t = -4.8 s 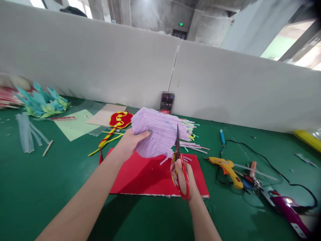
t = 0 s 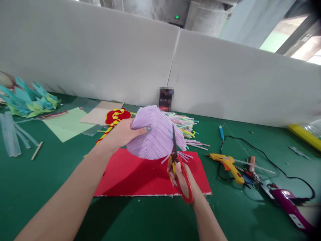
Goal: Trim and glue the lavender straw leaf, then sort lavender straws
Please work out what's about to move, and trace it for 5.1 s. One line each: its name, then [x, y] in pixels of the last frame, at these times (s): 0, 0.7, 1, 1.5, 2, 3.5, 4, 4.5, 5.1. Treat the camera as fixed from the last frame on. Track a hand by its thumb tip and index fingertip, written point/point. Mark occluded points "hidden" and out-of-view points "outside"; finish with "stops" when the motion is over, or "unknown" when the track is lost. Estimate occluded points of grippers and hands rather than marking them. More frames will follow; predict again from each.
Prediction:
lavender straw leaf: [154, 133] [154, 135] [154, 135] [154, 135] [156, 138] stops
left hand: [149, 130]/[148, 127] [151, 132]/[149, 128] [151, 131]/[149, 126] [150, 132]/[149, 126] [153, 130]/[150, 130] [157, 133]/[153, 133] stops

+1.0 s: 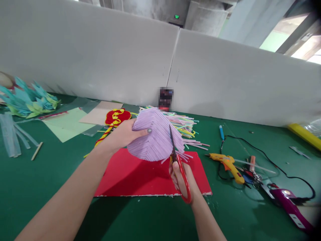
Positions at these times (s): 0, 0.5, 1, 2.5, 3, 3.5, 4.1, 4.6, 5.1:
lavender straw leaf: [154, 135] [154, 135] [155, 137] [157, 140] [157, 141] [157, 140] [157, 139] [156, 145] [157, 145]
left hand: [151, 131]/[149, 126] [150, 132]/[149, 126] [153, 130]/[149, 130] [156, 133]/[153, 133] [157, 134]/[153, 134] [158, 133]/[153, 134] [156, 133]/[152, 132] [158, 135]/[153, 138] [159, 138]/[155, 139]

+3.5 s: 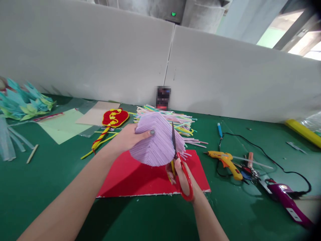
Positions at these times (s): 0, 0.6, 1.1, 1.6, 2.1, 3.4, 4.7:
lavender straw leaf: [154, 139] [154, 139] [154, 144] [155, 144] [155, 144] [154, 144] [154, 148]
left hand: [155, 133]/[150, 133] [153, 132]/[149, 131] [155, 135]/[151, 137] [156, 137]/[152, 138] [156, 137]/[152, 138] [156, 135]/[152, 136] [158, 138]/[155, 138]

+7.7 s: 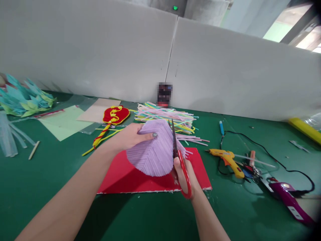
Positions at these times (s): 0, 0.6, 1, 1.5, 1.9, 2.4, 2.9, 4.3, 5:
lavender straw leaf: [152, 148] [152, 148] [150, 162] [155, 169] [172, 141] [172, 137] [161, 113] [165, 119] [166, 122]
red and yellow scissors: [177, 153] [177, 152] [188, 146] [187, 148] [203, 148] [201, 149] [195, 145] [186, 149] [188, 148]
right hand: [173, 157]/[175, 169] [174, 154]/[174, 169] [178, 149]/[175, 158] [174, 151]/[179, 154] [193, 143]/[193, 149] [190, 146]/[189, 151] [192, 146]/[181, 149] [184, 153]/[173, 159] [187, 151]/[176, 161]

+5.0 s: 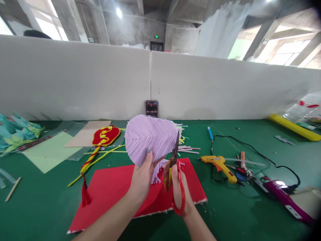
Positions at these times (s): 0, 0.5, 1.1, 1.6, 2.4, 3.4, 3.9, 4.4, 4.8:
lavender straw leaf: [150, 139] [149, 137] [144, 135] [148, 137] [150, 138] [148, 138] [148, 138] [150, 139] [151, 140]
left hand: [152, 149]/[148, 141] [150, 147]/[146, 138] [145, 143]/[142, 136] [150, 146]/[147, 137] [152, 147]/[148, 139] [150, 148]/[150, 144] [151, 147]/[148, 139] [152, 148]/[150, 141] unknown

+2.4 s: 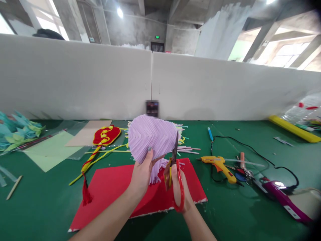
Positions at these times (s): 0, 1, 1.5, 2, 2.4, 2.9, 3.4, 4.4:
lavender straw leaf: [151, 138] [149, 138] [149, 138] [151, 139] [153, 140] [154, 141] [153, 141] [156, 143]
right hand: [172, 165]/[166, 174] [171, 165]/[167, 178] [171, 167]/[166, 178] [174, 166]/[165, 174] [176, 165]/[169, 176] [176, 164]/[170, 177] [174, 165]/[172, 180] [179, 163]/[170, 174]

